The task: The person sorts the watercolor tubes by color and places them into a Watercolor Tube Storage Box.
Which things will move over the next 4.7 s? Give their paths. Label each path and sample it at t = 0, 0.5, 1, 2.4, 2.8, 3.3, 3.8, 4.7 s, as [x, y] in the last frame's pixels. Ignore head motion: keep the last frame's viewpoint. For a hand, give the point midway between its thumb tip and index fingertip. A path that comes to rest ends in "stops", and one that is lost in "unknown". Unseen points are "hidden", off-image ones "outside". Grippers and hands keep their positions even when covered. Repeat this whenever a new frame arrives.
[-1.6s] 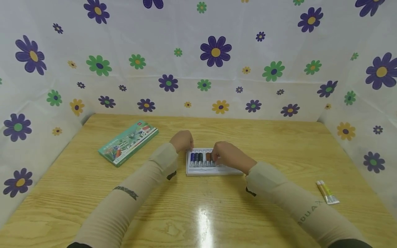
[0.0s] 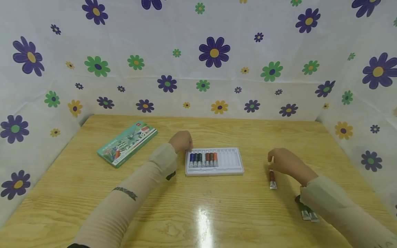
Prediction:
red watercolor tube: [272, 179] [273, 181] [274, 181] [266, 163] [262, 156] [249, 145] [240, 143] [224, 144]
right hand: [257, 163] [259, 171] [258, 170] [255, 163] [250, 155] [238, 146] [229, 143] [213, 143]

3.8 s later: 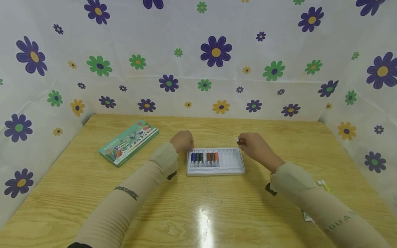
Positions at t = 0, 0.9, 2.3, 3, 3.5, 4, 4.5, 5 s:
red watercolor tube: [241, 143] [225, 144] [220, 154] stops
right hand: [230, 143] [215, 143] [210, 150] [210, 151] [210, 155] stops

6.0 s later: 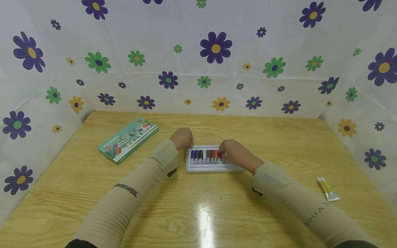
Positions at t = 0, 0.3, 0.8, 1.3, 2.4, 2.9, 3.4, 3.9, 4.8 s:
right hand: [212, 155] [212, 154] [218, 150] [234, 144] [286, 162] [296, 172] [290, 184] stops

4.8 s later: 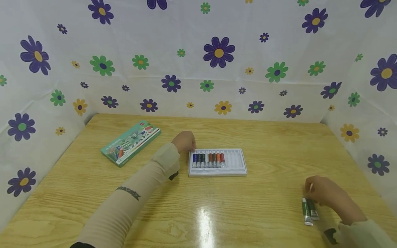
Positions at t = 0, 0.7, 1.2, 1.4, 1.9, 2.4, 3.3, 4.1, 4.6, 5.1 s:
dark green watercolor tube: [313, 208] [314, 198] [296, 173] [286, 166] [279, 169] [277, 169] [266, 159] [233, 153] [226, 157] [225, 158]
right hand: [293, 190] [292, 182] [275, 162] [267, 157] [259, 160] [258, 160] [247, 151] [219, 144] [215, 148] [216, 149]

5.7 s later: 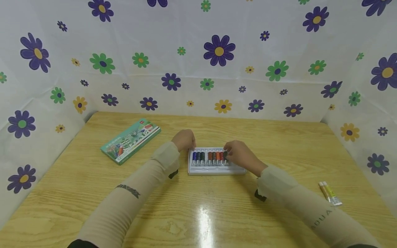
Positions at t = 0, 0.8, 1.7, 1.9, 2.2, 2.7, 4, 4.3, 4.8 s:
green watercolor tube: [306, 213] [306, 213] [306, 213] [306, 213] [306, 213] [306, 213] [305, 210] [299, 204] [291, 198]
right hand: [218, 152] [218, 155] [219, 156] [219, 155] [228, 157] [251, 170] [285, 200] [282, 199] [277, 194]

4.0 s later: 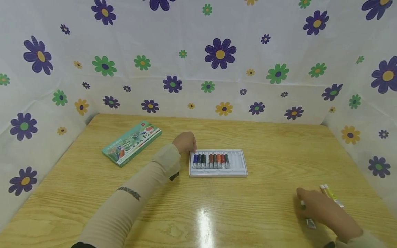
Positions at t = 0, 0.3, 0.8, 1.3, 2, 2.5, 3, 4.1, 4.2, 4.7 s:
green watercolor tube: [306, 213] [300, 206] [293, 200] [283, 186] [261, 155] [246, 147] [237, 147] [231, 158] stops
right hand: [286, 202] [284, 202] [278, 196] [269, 184] [249, 154] [235, 147] [227, 147] [222, 154] stops

